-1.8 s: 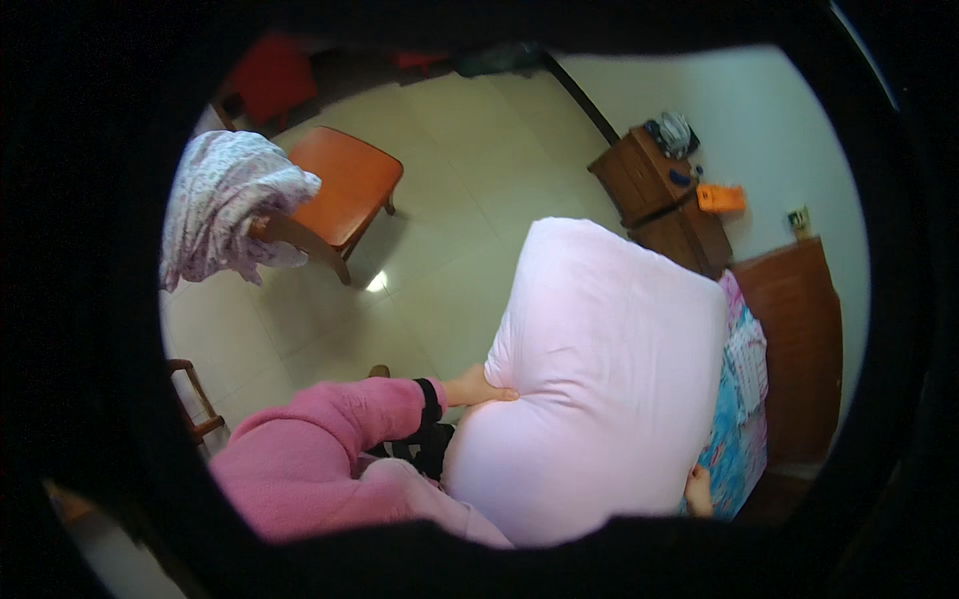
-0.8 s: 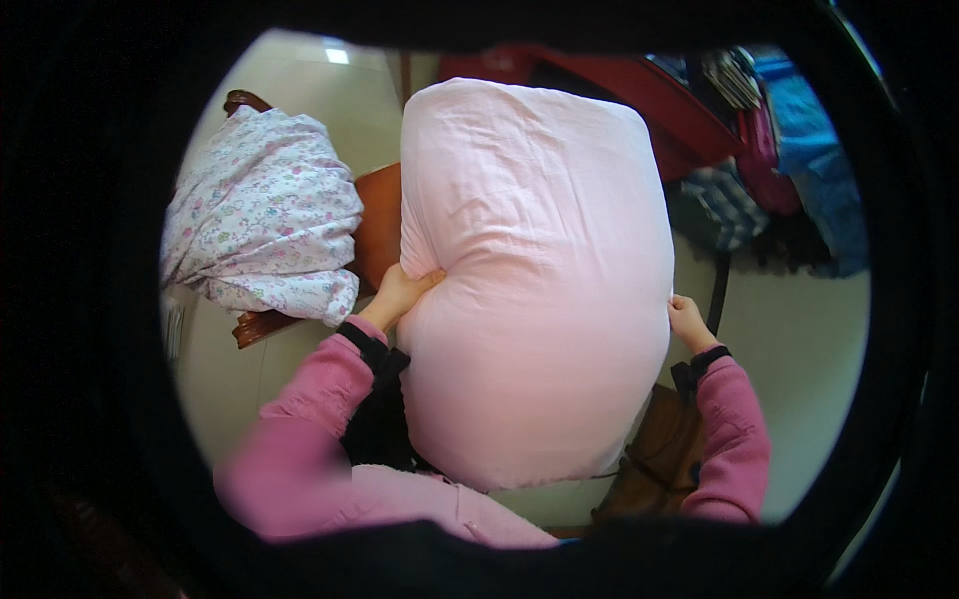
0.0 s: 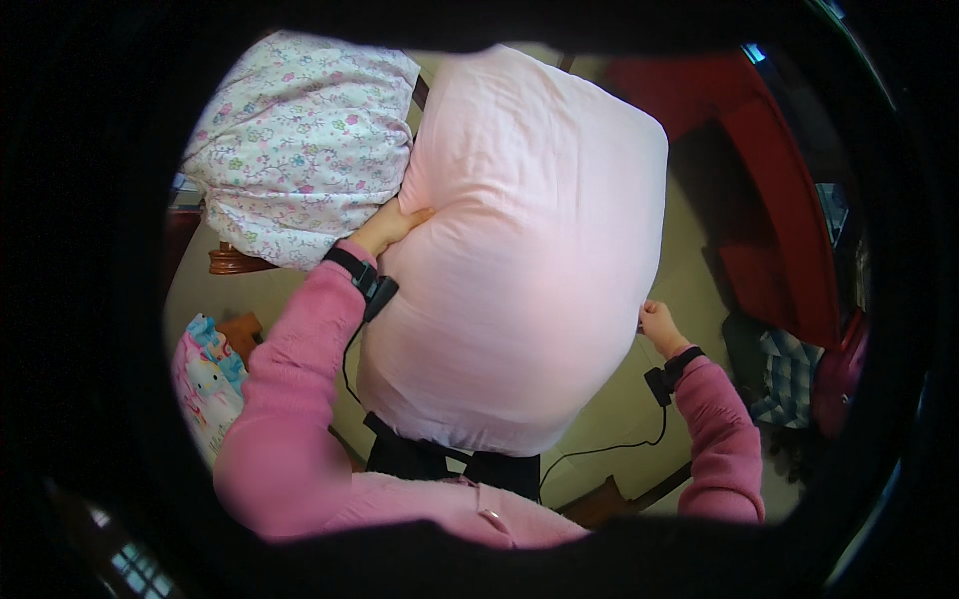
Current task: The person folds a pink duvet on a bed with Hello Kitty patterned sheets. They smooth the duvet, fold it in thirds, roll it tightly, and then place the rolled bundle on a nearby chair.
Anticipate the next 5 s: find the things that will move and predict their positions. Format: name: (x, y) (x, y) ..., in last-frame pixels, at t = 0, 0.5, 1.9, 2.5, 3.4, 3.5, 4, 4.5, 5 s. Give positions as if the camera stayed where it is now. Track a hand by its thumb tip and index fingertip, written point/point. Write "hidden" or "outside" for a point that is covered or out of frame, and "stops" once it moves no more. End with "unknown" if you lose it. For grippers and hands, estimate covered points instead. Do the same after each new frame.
folded pink duvet: (517, 252) (514, 247) (523, 235) (479, 264) stops
left hand: (436, 211)/(430, 197) (419, 218)/(397, 197) (535, 290)/(499, 230) (416, 458)/(414, 452) outside outside outside (410, 598)/outside outside
right hand: (633, 304)/(625, 313) (622, 306)/(617, 315) (596, 265)/(608, 234) (561, 334)/(561, 332) (327, 582)/(326, 578) (322, 588)/(320, 585) outside outside outside

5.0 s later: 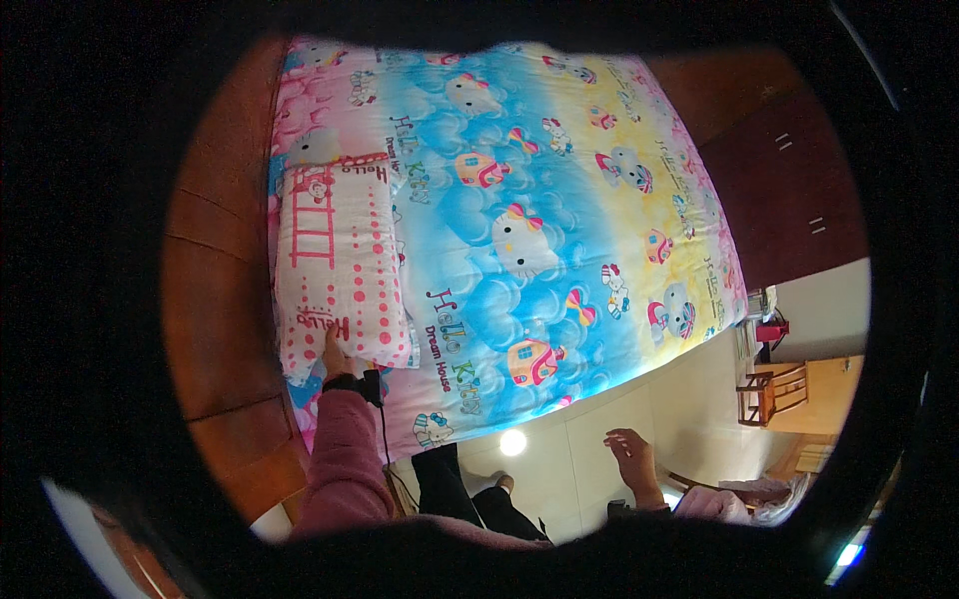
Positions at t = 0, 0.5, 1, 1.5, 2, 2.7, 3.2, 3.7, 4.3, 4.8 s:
white pillow with pink dots: (342, 267) (425, 326) (699, 529) (680, 540) (671, 527) (652, 537) (656, 520) hidden hidden hidden
left hand: (337, 326)/(337, 319) (432, 319)/(412, 294) (693, 531)/(698, 502) (711, 535)/(714, 516) (691, 524)/(698, 506) (627, 501)/(637, 480) (596, 417)/(595, 394) (295, 263)/(302, 254) (242, 221)/(245, 219) (239, 205)/(233, 202)
right hand: (613, 441)/(610, 436) (655, 493)/(655, 487) (659, 566)/(656, 560) (633, 586)/(621, 571) (647, 582)/(645, 568) (652, 589)/(648, 593) (657, 571)/(660, 583) (643, 379)/(668, 379) (388, 109)/(399, 100) (320, 117)/(324, 109)

